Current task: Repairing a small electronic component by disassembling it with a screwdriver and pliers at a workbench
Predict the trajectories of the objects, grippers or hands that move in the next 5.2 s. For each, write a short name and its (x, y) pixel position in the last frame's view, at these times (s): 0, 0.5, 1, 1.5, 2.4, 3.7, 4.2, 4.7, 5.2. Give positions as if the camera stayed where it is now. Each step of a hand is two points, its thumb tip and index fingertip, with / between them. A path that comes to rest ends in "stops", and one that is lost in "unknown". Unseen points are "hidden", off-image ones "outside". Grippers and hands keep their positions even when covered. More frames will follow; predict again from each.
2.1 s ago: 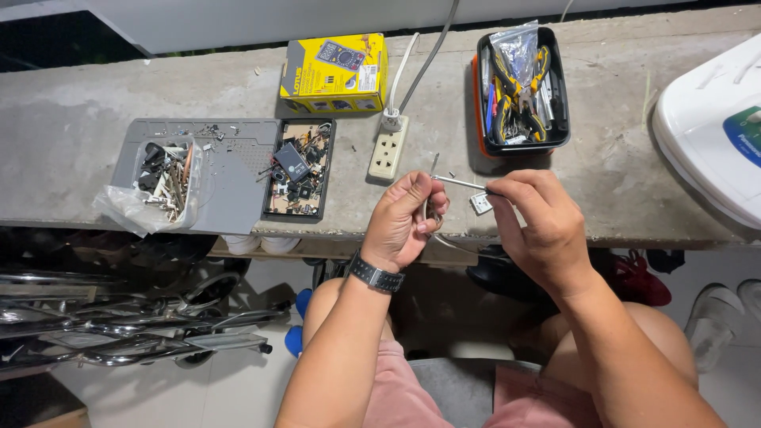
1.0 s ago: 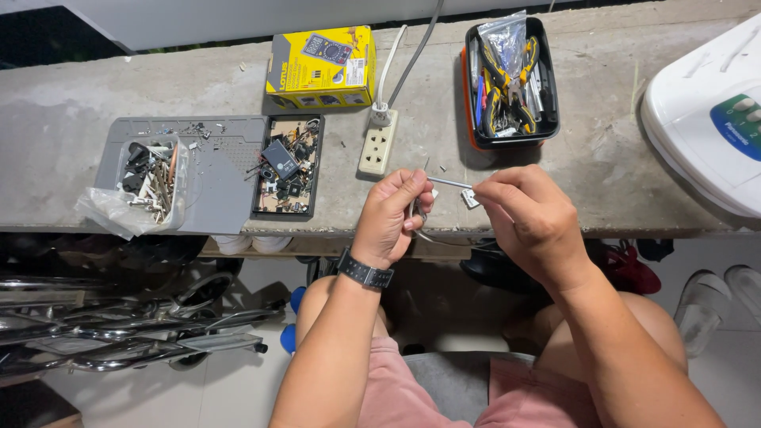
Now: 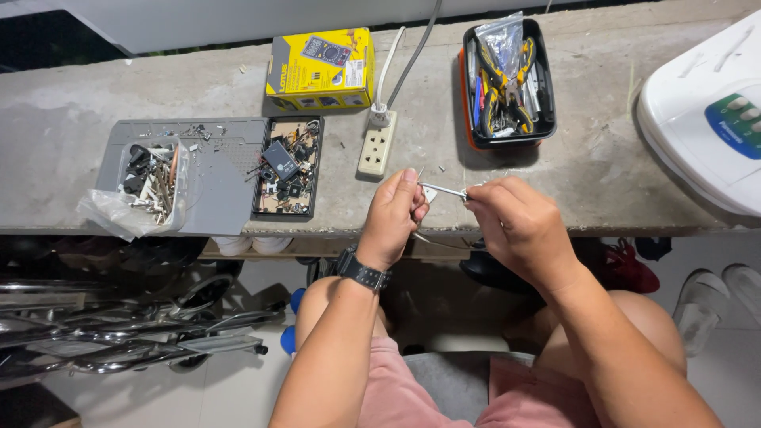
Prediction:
black-handled screwdriver: (463, 195) (526, 163) (571, 162) hidden hidden (564, 173) stops
yellow and black cutting pliers: (507, 75) (507, 75) (507, 75) (506, 80) (487, 196) (397, 181) (456, 189) (460, 194) (450, 196)
short cord with metal plug prongs: (416, 202) (420, 199) (436, 187) (454, 194) (516, 172) (416, 183) (477, 162) (483, 174) (465, 175)
left hand: (408, 169)/(416, 197) (414, 163)/(429, 181) (437, 177)/(445, 189) (458, 184)/(463, 193) (459, 218)/(465, 214) (392, 194)/(386, 154) (446, 214)/(450, 170) (461, 218)/(460, 168) (454, 206)/(459, 170)
right hand: (475, 199)/(464, 196) (517, 164)/(519, 152) (562, 167)/(573, 160) (508, 107)/(516, 98) (508, 173)/(502, 167) (429, 188)/(416, 182) (488, 162)/(481, 159) (490, 169)/(485, 173) (477, 171)/(469, 178)

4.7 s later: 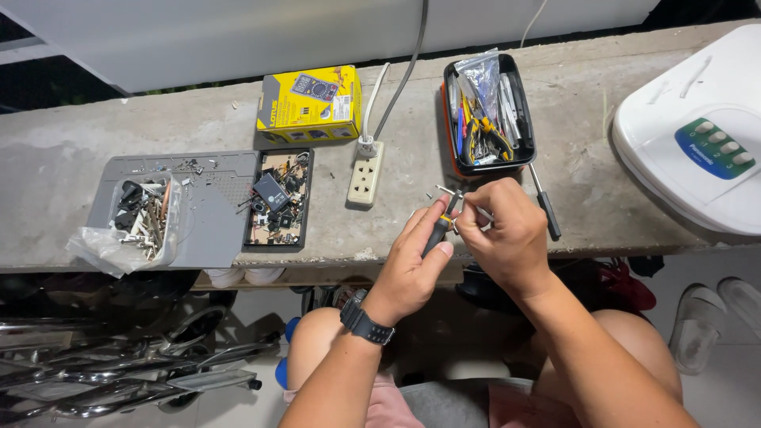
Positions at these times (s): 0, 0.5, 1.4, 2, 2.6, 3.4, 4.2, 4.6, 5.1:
black-handled screwdriver: (543, 200) (543, 200) (543, 200) (543, 200) (543, 200) (565, 165) (493, 262) (496, 265) (489, 272)
yellow and black cutting pliers: (442, 224) (434, 225) (431, 230) (433, 231) (430, 236) (428, 241) (435, 268) stops
short cord with metal plug prongs: (466, 201) (450, 203) (452, 214) (452, 215) (450, 218) (449, 246) (460, 265) stops
left hand: (448, 244)/(445, 196) (441, 233)/(444, 198) (434, 246)/(442, 206) (439, 248)/(446, 219) (440, 240)/(446, 231) (437, 249)/(444, 242) (462, 269)/(447, 263) (464, 268)/(451, 263) (458, 268)/(444, 262)
right hand: (473, 196)/(468, 201) (461, 198)/(454, 205) (457, 205)/(463, 214) (451, 207)/(460, 218) (454, 216)/(455, 226) (574, 174)/(565, 157) (532, 260)/(503, 257) (528, 262)/(505, 259) (521, 284)/(511, 281)

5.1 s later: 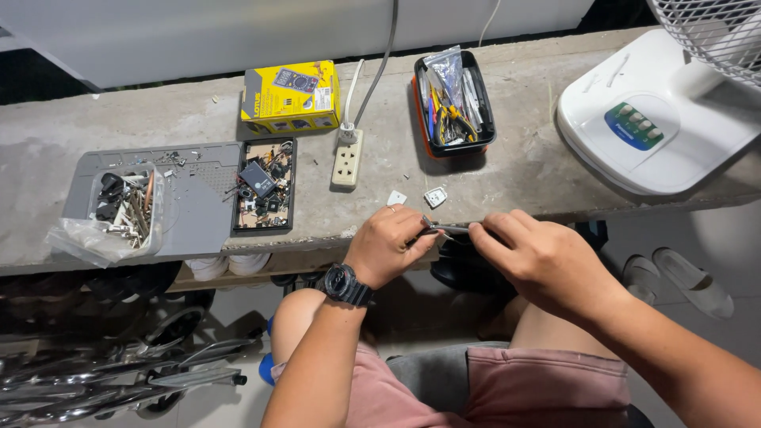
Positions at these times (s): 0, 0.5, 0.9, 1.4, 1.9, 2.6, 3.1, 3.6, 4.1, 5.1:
right hand: (493, 237)/(485, 236) (499, 246)/(494, 253) (491, 246)/(493, 253) (489, 246)/(485, 248) (488, 248)/(479, 244) (485, 244)/(473, 244) (484, 245)/(475, 236) (478, 246)/(479, 249) (480, 245)/(476, 243) (475, 237)/(477, 241)

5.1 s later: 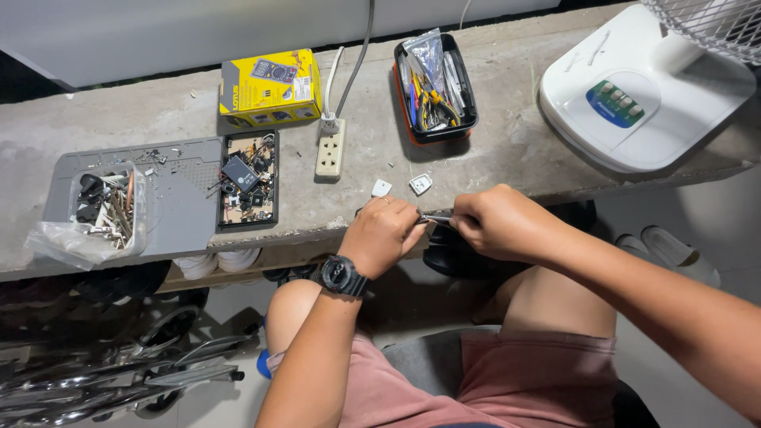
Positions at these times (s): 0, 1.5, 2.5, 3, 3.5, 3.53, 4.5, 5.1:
black-handled screwdriver: (449, 220) (483, 159) stops
yellow and black cutting pliers: hidden (380, 181) (356, 183) (343, 191) (343, 189) (344, 189) (319, 178) (319, 178)
short cord with metal plug prongs: (426, 220) (417, 198) (412, 205) (404, 208) (404, 206) (404, 205) (449, 190) (418, 194)
left hand: (426, 226)/(410, 224) (391, 219)/(412, 174) (401, 196)/(400, 193) (394, 197)/(392, 195) (393, 194)/(394, 196) (394, 194)/(394, 196) (364, 181)/(371, 159) (404, 192)/(406, 190)
right hand: (462, 221)/(464, 225) (429, 201)/(424, 192) (421, 201)/(417, 199) (409, 205)/(408, 206) (411, 204)/(409, 208) (412, 203)/(408, 207) (447, 178)/(444, 177) (426, 198)/(427, 184)

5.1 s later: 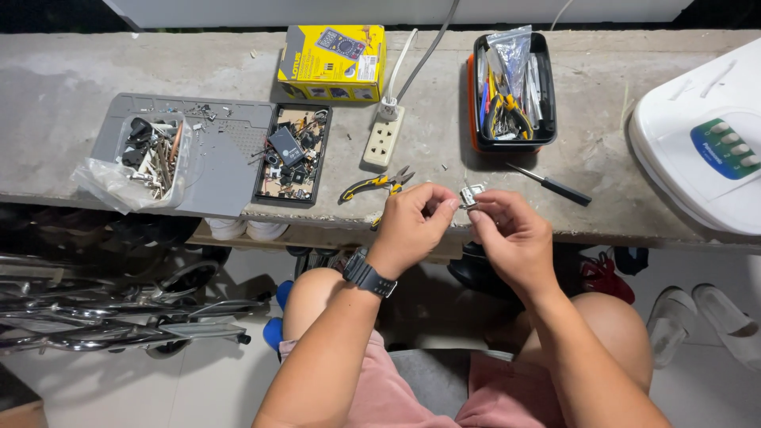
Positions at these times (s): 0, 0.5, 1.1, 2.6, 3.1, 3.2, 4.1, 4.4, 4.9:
short cord with metal plug prongs: (467, 207) (476, 213) stops
left hand: (453, 202)/(455, 199) (472, 200)/(477, 197) (474, 191)/(474, 210) (470, 190)/(464, 184) (467, 189)/(459, 187) (468, 189)/(460, 187) (473, 199)/(472, 197) (469, 196)/(472, 195) (466, 196)/(468, 195)
right hand: (475, 212)/(480, 197) (477, 217)/(475, 214) (480, 218)/(476, 216) (488, 210)/(489, 203) (473, 215)/(479, 205) (478, 212)/(482, 206) (488, 216)/(485, 218) stops

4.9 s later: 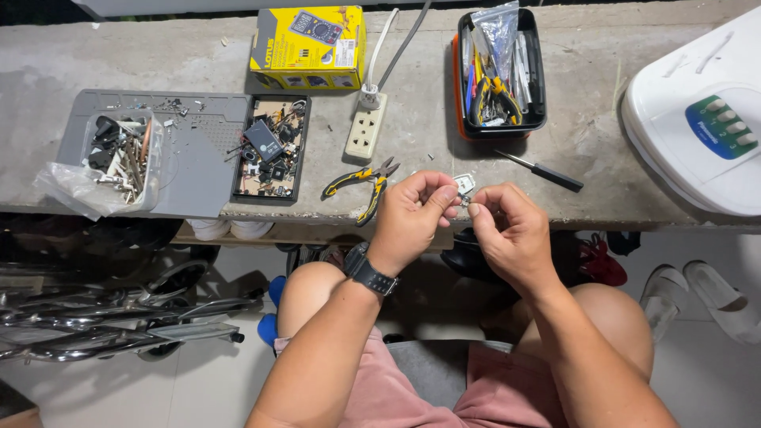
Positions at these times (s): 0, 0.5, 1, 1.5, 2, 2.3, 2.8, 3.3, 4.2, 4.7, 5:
short cord with metal plug prongs: (465, 202) (471, 201) (465, 199) (472, 199) (473, 198) (474, 199) (511, 186) (518, 186) (491, 191) (473, 197) (463, 198)
left hand: (452, 187)/(455, 185) (460, 192)/(463, 191) (448, 189)/(453, 185) (450, 191)/(455, 187) (453, 194)/(457, 188) (455, 196)/(459, 191) (462, 196)/(463, 165) (475, 188)/(476, 163) (480, 202)/(471, 166) (465, 205)/(458, 170) (455, 205)/(449, 171)
right hand: (473, 203)/(472, 205) (482, 200)/(475, 199) (469, 207)/(465, 201) (482, 204)/(479, 195) (482, 203)/(476, 196) (487, 201)/(480, 198) (514, 187)/(511, 178) (524, 187)/(515, 180) (499, 193)/(491, 191) (481, 200)/(478, 198) (470, 201)/(472, 199)

